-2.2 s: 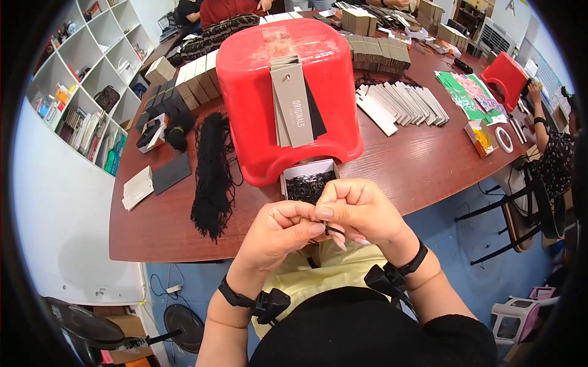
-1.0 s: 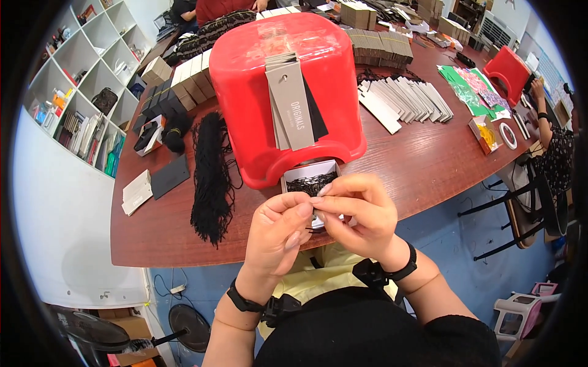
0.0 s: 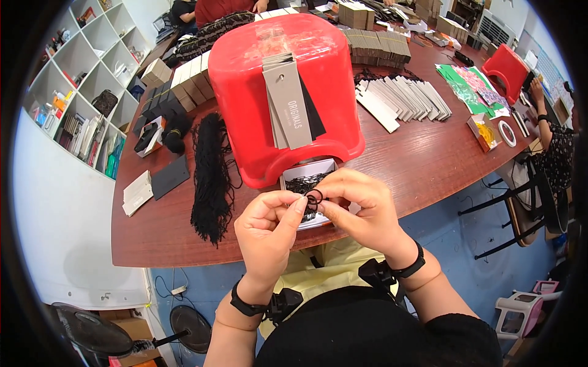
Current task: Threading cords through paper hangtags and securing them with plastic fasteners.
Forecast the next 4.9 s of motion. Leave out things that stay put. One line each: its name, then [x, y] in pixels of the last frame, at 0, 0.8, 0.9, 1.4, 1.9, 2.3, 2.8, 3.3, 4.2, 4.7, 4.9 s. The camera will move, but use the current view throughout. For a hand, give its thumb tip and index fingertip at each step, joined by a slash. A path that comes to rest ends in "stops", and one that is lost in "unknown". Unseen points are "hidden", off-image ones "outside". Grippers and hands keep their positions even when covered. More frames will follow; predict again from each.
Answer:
black cord: [313, 199] [314, 202] [315, 203] [319, 212] [327, 215] [326, 207] [326, 199] [346, 178] [327, 134] [301, 82] [309, 89]
left hand: [299, 205]/[297, 195] [300, 204]/[298, 196] [301, 206]/[301, 198] [305, 230]/[313, 200] [317, 229]/[324, 215] [314, 233]/[322, 219] [314, 202]/[317, 193] [291, 139]/[275, 126] [299, 117]/[305, 121] [297, 119]/[299, 129] [295, 120]/[298, 126]
right hand: [320, 204]/[313, 193] [320, 206]/[320, 195] [323, 207]/[323, 199] [334, 202]/[336, 195] [343, 196]/[350, 195] [355, 210]/[354, 167] [335, 196]/[330, 205] [360, 177]/[358, 178] [336, 139]/[335, 136] [308, 96]/[311, 91] [317, 99]/[319, 101]

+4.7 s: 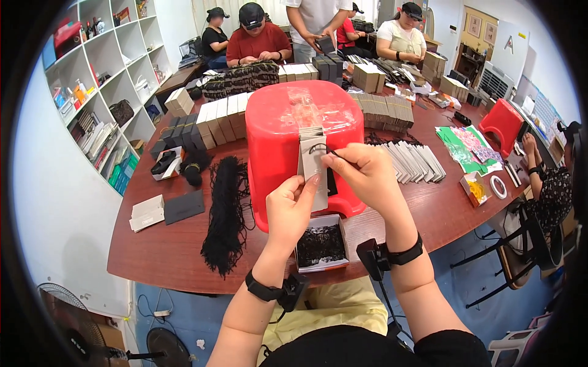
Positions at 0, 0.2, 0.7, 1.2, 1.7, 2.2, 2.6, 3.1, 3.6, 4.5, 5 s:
black cord: [323, 149] [328, 155] [312, 154] [322, 155] [320, 158] [341, 192] [325, 210] [357, 204] [368, 217] hidden hidden
grey paper hangtag: [315, 173] [312, 173] [313, 174] [315, 173] [320, 181] [317, 200] [316, 227] [327, 251] [335, 272] [380, 177] [387, 166]
left hand: [314, 178]/[314, 186] [313, 178]/[314, 183] [315, 179]/[314, 186] [314, 186]/[305, 164] [301, 198]/[305, 181] [302, 214]/[305, 196] [309, 240]/[309, 218] [315, 261]/[319, 242] [328, 278]/[336, 262] [325, 261]/[324, 243] [288, 261]/[286, 253]
right hand: [328, 161]/[330, 157] [334, 165]/[334, 165] [325, 137]/[323, 147] [332, 153]/[334, 165] [337, 152]/[333, 163] [325, 152]/[326, 162] [396, 156]/[383, 146] [380, 178]/[380, 170] [399, 184]/[408, 189] [383, 182]/[389, 176] [383, 167]/[389, 158]

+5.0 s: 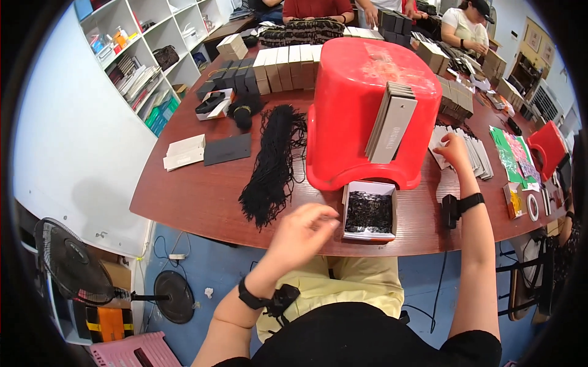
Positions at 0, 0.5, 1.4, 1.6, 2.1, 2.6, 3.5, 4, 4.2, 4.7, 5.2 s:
black cord: hidden hidden [346, 240] [348, 233] [346, 238] [346, 230] [372, 212] [370, 206] [372, 214] [371, 223] [370, 233]
small black fastener: hidden hidden hidden hidden hidden hidden [379, 192] [374, 200] [373, 207] hidden hidden
left hand: [334, 224]/[333, 215] [299, 196]/[294, 193] [326, 263]/[325, 258] [322, 236]/[331, 230] [340, 213]/[351, 205] [342, 222]/[346, 214] [367, 210]/[368, 205] [364, 205]/[366, 201] [367, 210]/[368, 205] [383, 308]/[388, 306] [357, 238]/[365, 235]
right hand: [435, 150]/[443, 143] [440, 164]/[441, 157] [354, 225]/[341, 231] [355, 231]/[346, 236] [354, 261]/[349, 262] [367, 220]/[368, 216] [388, 201]/[387, 195] [384, 207]/[383, 202] [382, 213]/[381, 207] [390, 221]/[381, 226] [380, 224]/[374, 232]

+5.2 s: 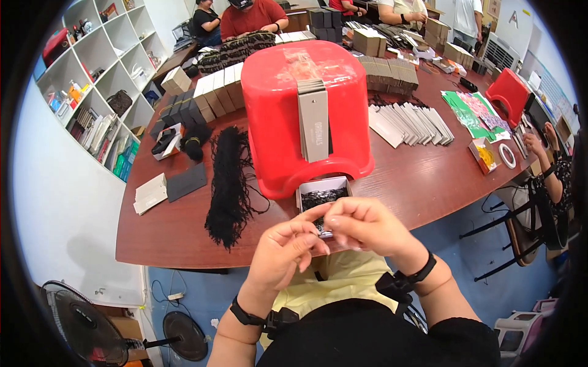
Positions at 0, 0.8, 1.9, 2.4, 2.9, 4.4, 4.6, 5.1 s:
black cord: [323, 229] [331, 246] hidden [324, 235] [319, 225] [319, 235] [325, 233] [337, 249]
left hand: [311, 237]/[320, 232] [335, 241]/[345, 239] [328, 219]/[327, 215] [333, 226]/[338, 215] [314, 228]/[315, 211] [322, 230]/[322, 209] [325, 228]/[324, 211] [329, 229]/[332, 224]
right hand: [331, 218]/[328, 228] [339, 219]/[332, 215] [343, 213]/[334, 219] [350, 205]/[340, 214] [333, 233]/[333, 227] [336, 230]/[328, 225] [337, 230]/[329, 223] [344, 234]/[333, 228]

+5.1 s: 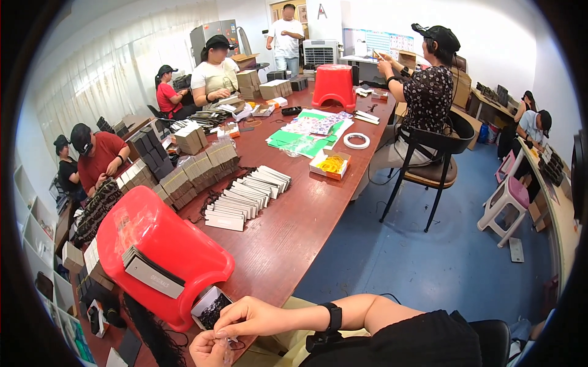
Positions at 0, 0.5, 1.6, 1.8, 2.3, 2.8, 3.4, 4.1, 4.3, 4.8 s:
black cord: [235, 345] [237, 343] [216, 329] [221, 329] [220, 330] [220, 330] [215, 327] [222, 327] [220, 320] [242, 307]
left hand: [220, 334]/[221, 329] [233, 335]/[234, 328] [217, 334]/[213, 329] [222, 335]/[219, 329] [223, 332]/[216, 328] [211, 334]/[212, 329] [212, 333]/[208, 329] [223, 339]/[217, 327] [220, 337]/[219, 321] [221, 341]/[215, 334]
right hand: [223, 337]/[218, 335] [225, 327]/[225, 332] [227, 326]/[214, 316] [225, 326]/[218, 322] [224, 328]/[216, 322] [215, 306]/[208, 305] [222, 326]/[211, 323] [224, 318]/[223, 314] [222, 313]/[220, 308] [253, 298]/[259, 295]

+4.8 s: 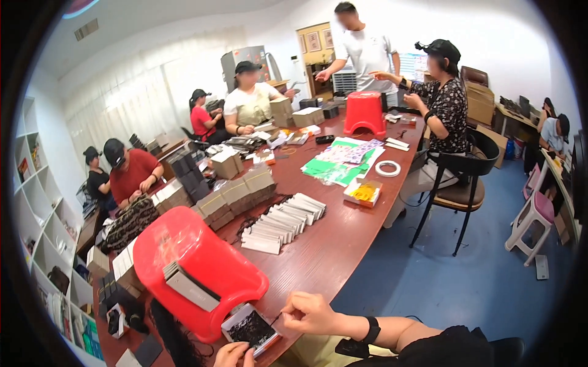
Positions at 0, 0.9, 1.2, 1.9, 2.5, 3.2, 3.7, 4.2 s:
black cord: [274, 322] hidden hidden [273, 343] [268, 336] [228, 287] [227, 290] [183, 275]
left hand: [248, 351]/[244, 345] [270, 354]/[268, 343] [264, 360]/[258, 349] outside unknown
right hand: [285, 314]/[291, 312] [281, 338]/[260, 313] [266, 352]/[255, 348] [277, 340]/[282, 342] [276, 332]/[279, 335] [237, 287]/[238, 287] [228, 290]/[228, 287] [191, 275]/[192, 268]

